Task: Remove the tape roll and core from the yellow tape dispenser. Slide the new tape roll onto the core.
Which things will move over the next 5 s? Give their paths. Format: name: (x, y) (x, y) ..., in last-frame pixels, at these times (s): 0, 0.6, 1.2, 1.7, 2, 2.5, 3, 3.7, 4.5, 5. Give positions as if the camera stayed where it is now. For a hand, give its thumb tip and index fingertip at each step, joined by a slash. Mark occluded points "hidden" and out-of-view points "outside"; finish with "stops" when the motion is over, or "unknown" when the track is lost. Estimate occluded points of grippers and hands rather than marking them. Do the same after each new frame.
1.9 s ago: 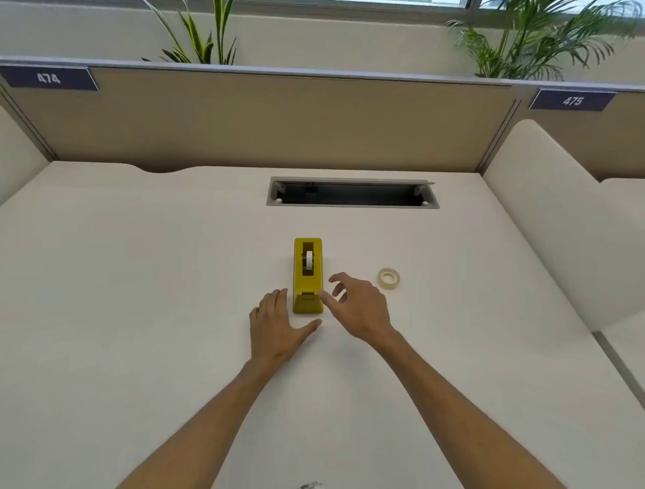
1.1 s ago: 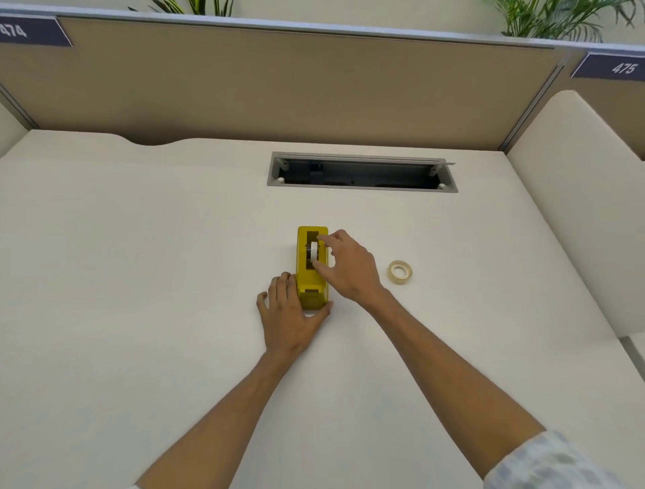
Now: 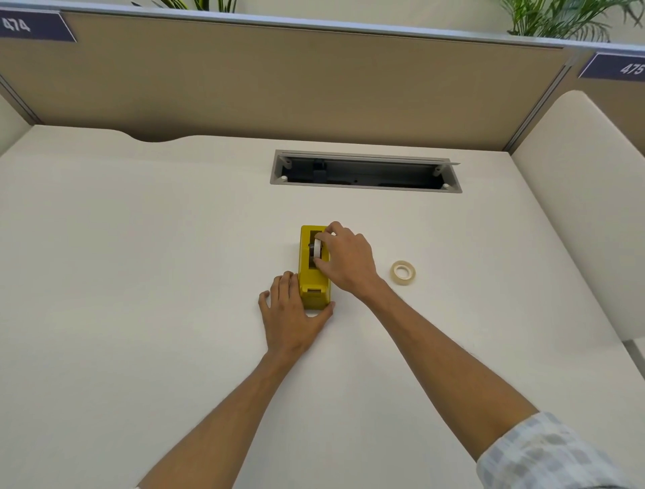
small white tape roll: (317, 248) (318, 246) (318, 245) (318, 244) (319, 245) (320, 247) (326, 253) (368, 289) stops
black plastic tape core: (311, 249) (312, 248) (312, 247) (312, 246) (310, 246) (311, 247) (314, 252) (316, 269) (318, 272) (328, 287)
left hand: (331, 302)/(294, 277) (332, 301)/(295, 278) (332, 301)/(294, 277) (332, 301)/(294, 278) (326, 304)/(291, 265) (304, 252)/(308, 240) (312, 260)/(315, 246) (316, 282)/(310, 263) (315, 282)/(314, 266) (325, 299)/(323, 276)
right hand: (313, 254)/(318, 236) (314, 252)/(318, 234) (314, 251)/(319, 231) (313, 253)/(318, 232) (315, 255)/(318, 233) (314, 256)/(319, 234) (321, 262)/(324, 238) (355, 293)/(366, 275) (355, 294)/(368, 268) (339, 275)/(331, 287)

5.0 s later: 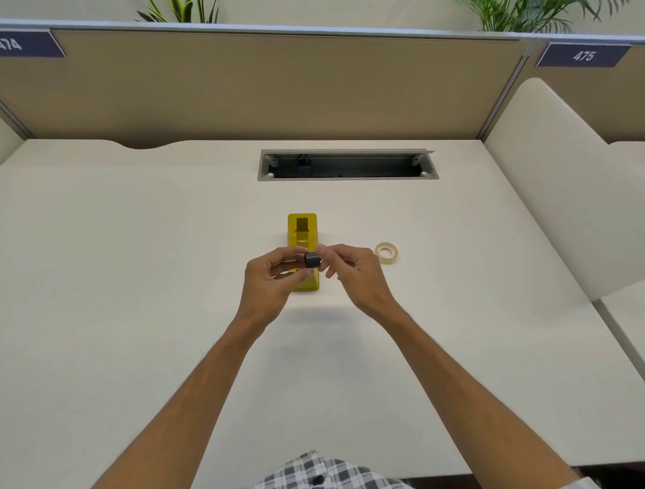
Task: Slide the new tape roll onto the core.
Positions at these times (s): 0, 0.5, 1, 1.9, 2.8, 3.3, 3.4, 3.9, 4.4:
black plastic tape core: (312, 260) (315, 258) (312, 253) (303, 245) (301, 243) (308, 243) (312, 243) (320, 240) (322, 237)
cream-coloured clear tape roll: (386, 252) (386, 252) (386, 252) (386, 245) (384, 238) (374, 233) (375, 231) (374, 228) (358, 239)
left hand: (310, 271)/(308, 251) (302, 259)/(311, 250) (305, 256)/(308, 245) (298, 250)/(300, 237) (296, 250)/(298, 236) (302, 248)/(305, 233) (304, 248)/(307, 234) (312, 245)/(317, 231) (316, 241)/(320, 226)
right hand: (321, 248)/(315, 261) (319, 262)/(319, 250) (366, 253)/(371, 245) (375, 244)/(385, 236) (396, 233)/(382, 225) (376, 232)/(374, 215) (376, 234)/(377, 219) (375, 232)/(383, 229) (349, 255)/(368, 218)

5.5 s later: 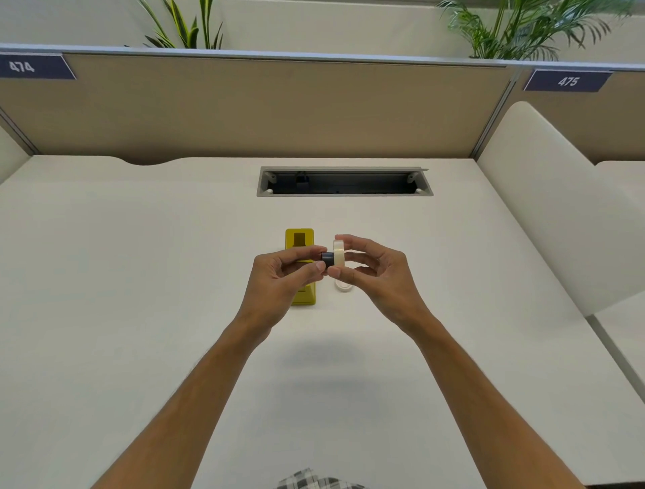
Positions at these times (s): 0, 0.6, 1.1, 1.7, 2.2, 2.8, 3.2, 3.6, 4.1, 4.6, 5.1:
black plastic tape core: (329, 258) (326, 258) (326, 256) (325, 255) (323, 256) (321, 257) (321, 259) (316, 262) (313, 260) (313, 260) (320, 260)
cream-coloured clear tape roll: (339, 256) (332, 258) (333, 258) (332, 257) (328, 262) (327, 258) (328, 260) (321, 261) (318, 259) (320, 260) (326, 261)
left hand: (320, 263)/(324, 248) (322, 266)/(323, 245) (324, 264)/(325, 246) (320, 266)/(321, 247) (321, 267)/(322, 251) (321, 271)/(318, 251) (312, 266)/(309, 245) (307, 259)/(320, 249) (304, 259)/(317, 249) (306, 262)/(317, 251) (311, 265)/(325, 266)
right hand: (330, 271)/(334, 241) (324, 278)/(331, 242) (336, 256)/(339, 235) (339, 255)/(333, 247) (337, 267)/(336, 247) (319, 262)/(330, 254) (323, 264)/(328, 258) (321, 266)/(326, 256) (316, 267)/(326, 256) (315, 268)/(325, 258) (319, 262)/(331, 255)

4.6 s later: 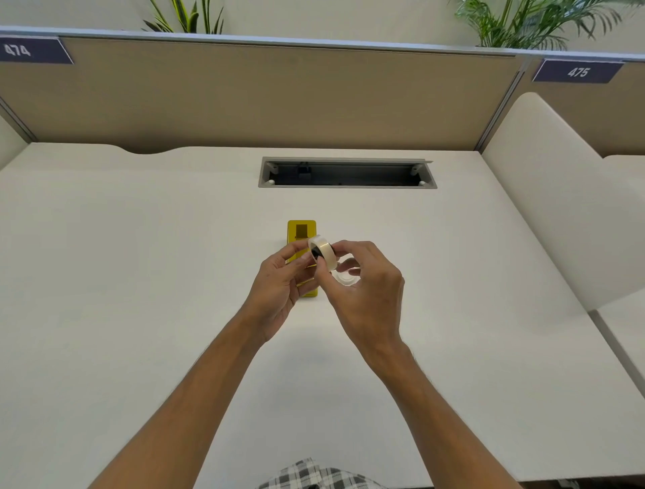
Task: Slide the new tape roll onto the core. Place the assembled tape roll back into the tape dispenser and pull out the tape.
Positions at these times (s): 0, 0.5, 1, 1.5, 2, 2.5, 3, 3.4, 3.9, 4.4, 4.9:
black plastic tape core: (316, 252) (324, 252) (324, 251) (318, 256) (302, 252) (305, 240) (298, 233) (298, 232) (298, 232) hidden hidden
cream-coloured clear tape roll: (324, 252) (330, 253) (330, 253) (323, 256) (307, 252) (308, 239) (303, 233) stops
left hand: (309, 254)/(321, 243) (314, 257)/(329, 258) (318, 257)/(327, 242) (312, 259)/(323, 248) (296, 259)/(307, 245) (267, 292)/(254, 269) stops
right hand: (319, 259)/(329, 250) (323, 254)/(335, 247) (325, 254)/(335, 247) (317, 261)/(327, 250) (299, 257)/(312, 250) (300, 243)/(310, 244) (295, 237)/(304, 239) (297, 234)/(306, 237) (297, 236)/(309, 239) (297, 233)/(306, 243) (298, 235)/(308, 245)

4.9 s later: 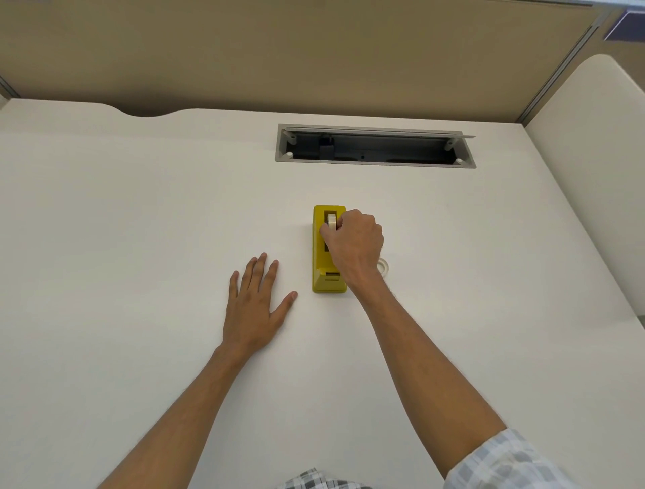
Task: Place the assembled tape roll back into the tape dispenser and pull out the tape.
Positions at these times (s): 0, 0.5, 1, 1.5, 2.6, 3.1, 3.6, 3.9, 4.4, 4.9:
left hand: (290, 292)/(273, 262) (290, 292)/(273, 261) (290, 292)/(273, 261) (290, 292)/(273, 262) (290, 285)/(276, 261) (333, 239)/(331, 209) (333, 237)/(333, 217) (332, 236)/(330, 214) (333, 236)/(326, 209) (332, 237)/(331, 221)
right hand: (328, 225)/(338, 236) (327, 226)/(334, 222) (326, 230)/(333, 226) (322, 240)/(331, 217) (333, 229)/(334, 220) (333, 229)/(334, 224) stops

